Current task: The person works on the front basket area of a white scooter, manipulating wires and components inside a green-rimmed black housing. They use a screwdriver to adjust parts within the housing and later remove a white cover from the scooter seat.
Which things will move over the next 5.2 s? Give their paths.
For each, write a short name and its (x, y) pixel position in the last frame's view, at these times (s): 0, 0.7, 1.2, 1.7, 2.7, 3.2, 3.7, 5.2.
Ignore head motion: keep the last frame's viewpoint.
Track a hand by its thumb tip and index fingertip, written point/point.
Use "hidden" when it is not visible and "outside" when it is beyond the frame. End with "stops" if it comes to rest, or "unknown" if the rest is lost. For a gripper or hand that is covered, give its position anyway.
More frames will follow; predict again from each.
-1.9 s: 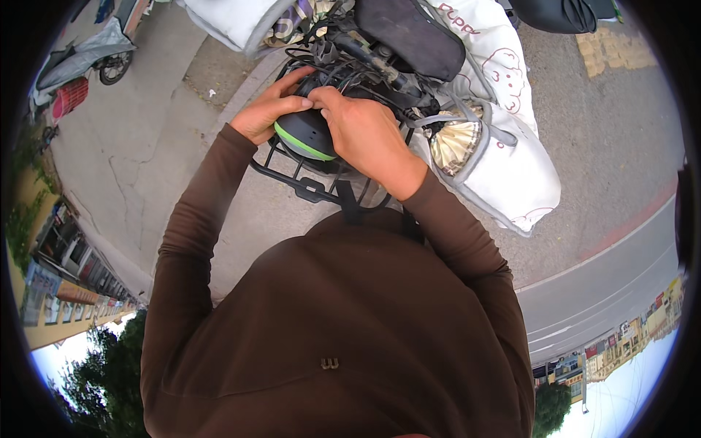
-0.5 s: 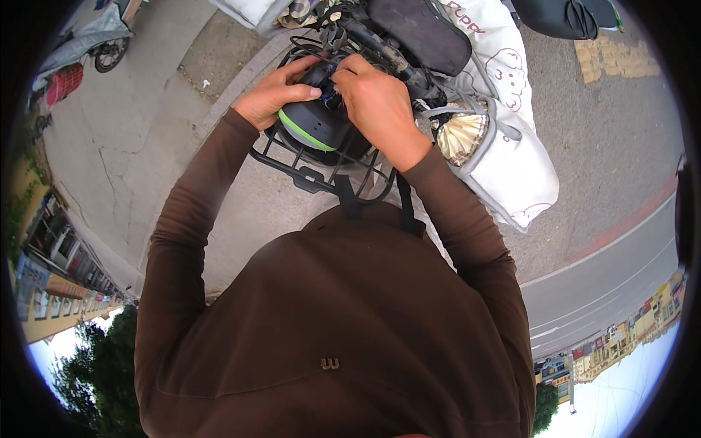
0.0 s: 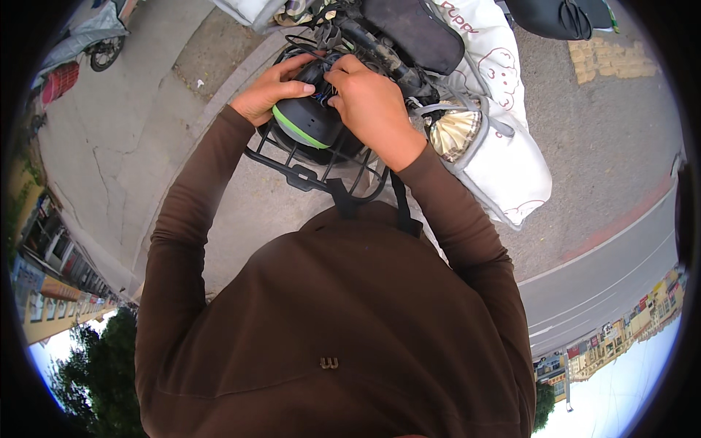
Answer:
black headlight housing with green rim: (307, 116) (312, 109) (305, 91) (311, 90) (309, 87) (315, 82) (311, 84) (318, 91)
left hand: (311, 87)/(324, 57) (289, 87)/(307, 53) (320, 105)/(258, 76) (344, 111)/(277, 77) (308, 90)/(291, 63) (326, 90)/(299, 59) (320, 92)/(297, 61) (319, 96)/(307, 70)
right hand: (339, 96)/(337, 90) (338, 96)/(333, 83) (341, 78)/(336, 65) (333, 77)/(335, 69) (365, 77)/(337, 81) (370, 87)/(346, 86) (372, 87)/(348, 82) (365, 90)/(359, 88)

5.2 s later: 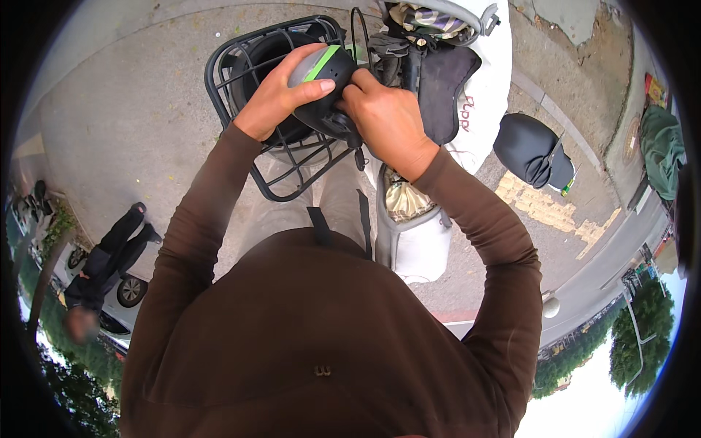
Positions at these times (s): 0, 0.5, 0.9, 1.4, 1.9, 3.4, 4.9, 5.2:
left hand: (328, 84)/(329, 51) (325, 74)/(328, 52) (325, 74)/(328, 52) (327, 91)/(330, 52) (326, 82)/(331, 51) (322, 70)/(329, 49) stops
right hand: (358, 108)/(356, 103) (368, 122)/(349, 103) (369, 122)/(352, 102) (367, 125)/(349, 107) (368, 124)/(355, 103) (385, 150)/(374, 136) (398, 167)/(407, 151) (362, 144)/(380, 131)

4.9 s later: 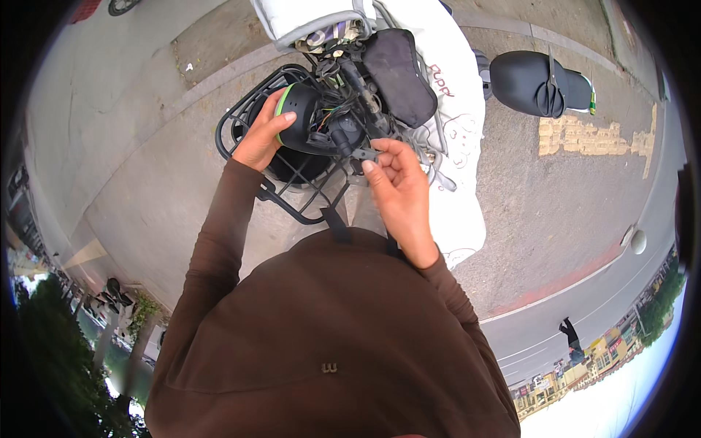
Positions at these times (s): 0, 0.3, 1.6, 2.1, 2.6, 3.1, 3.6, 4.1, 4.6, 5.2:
black headlight housing with green rim: (298, 115) (296, 116) (292, 111) (292, 121) (287, 138) (290, 144) (286, 146) stops
left hand: (291, 113)/(294, 91) (291, 114)/(291, 90) (288, 115)/(290, 86) (301, 111)/(303, 94) (307, 121)/(306, 113) (313, 130)/(319, 123) (305, 127)/(312, 116) (306, 123)/(306, 122) (308, 120)/(306, 117) (305, 119)/(302, 111)
right hand: (375, 156)/(379, 140) (343, 151)/(355, 135) (330, 147)/(329, 132) (331, 151)/(331, 139) (333, 151)/(335, 139) (341, 149)/(338, 134) (335, 144)/(331, 138) (335, 146)/(328, 141) (337, 144)/(332, 139) (331, 145)/(325, 143)

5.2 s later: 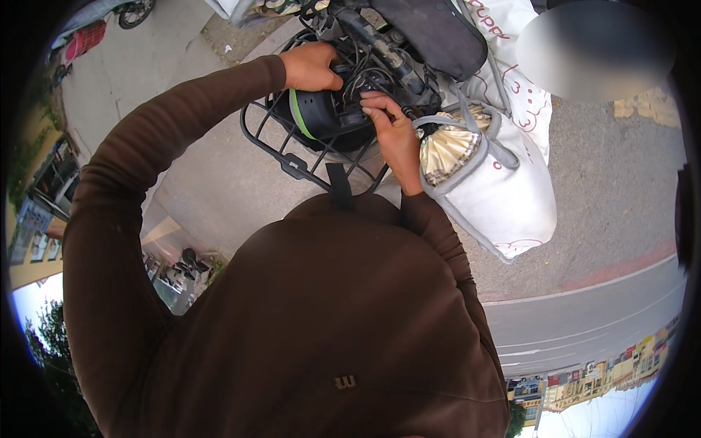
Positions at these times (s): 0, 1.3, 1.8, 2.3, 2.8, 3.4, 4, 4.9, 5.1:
black headlight housing with green rim: (313, 112) (303, 101) (303, 106) (306, 109) (305, 111) (303, 114) (306, 118) (306, 107) (305, 108)
left hand: (333, 83)/(332, 74) (313, 92)/(312, 66) (322, 82)/(331, 67) (332, 76)/(325, 64) (331, 81)/(334, 69) (327, 93)/(333, 88) (330, 81)/(323, 85) (338, 75)/(336, 81) (333, 78)/(334, 80)
right hand: (366, 109)/(359, 107) (354, 112)/(342, 98) (356, 114)/(347, 105) (360, 114)/(349, 102) (361, 115)/(349, 101) (364, 115)/(346, 101) (363, 113)/(350, 100) (363, 109)/(349, 93) (358, 108)/(347, 86)

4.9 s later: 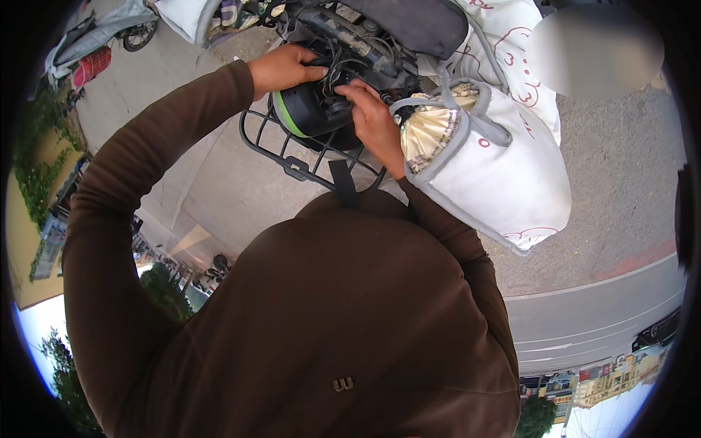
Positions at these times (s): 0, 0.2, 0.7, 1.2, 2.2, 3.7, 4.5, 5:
black headlight housing with green rim: (300, 109) (300, 111) (298, 109) (298, 109) (297, 112) (286, 74) (293, 72) (297, 70)
left hand: (326, 73)/(327, 80) (323, 77)/(326, 79) (320, 78)/(330, 76) (318, 82)/(328, 80) (319, 90)/(321, 82) (285, 81)/(277, 62) (293, 80)/(283, 58) (300, 80)/(281, 57)
right hand: (358, 104)/(341, 90) (353, 104)/(338, 83) (348, 99)/(342, 85) (348, 97)/(341, 84) (332, 107)/(331, 100) (314, 98)/(324, 85) (328, 105)/(323, 85) (338, 111)/(323, 68)

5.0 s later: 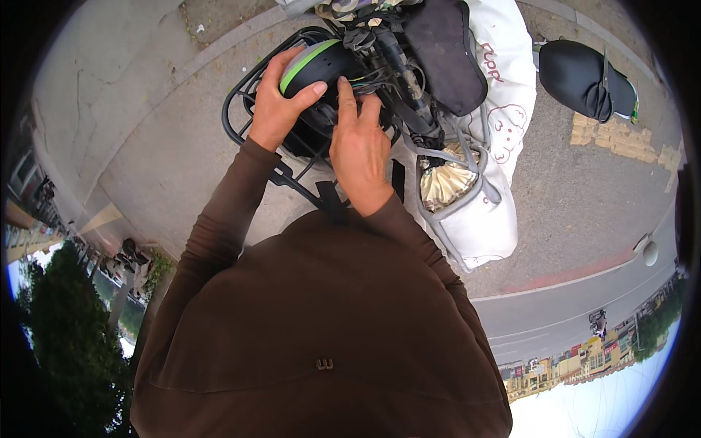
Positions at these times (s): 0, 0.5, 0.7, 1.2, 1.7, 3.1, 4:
right hand: (341, 124)/(346, 80) (349, 120)/(346, 88) (350, 119)/(347, 91) (352, 117)/(344, 97) (347, 119)/(342, 93) (340, 125)/(335, 100) (342, 113)/(351, 106)

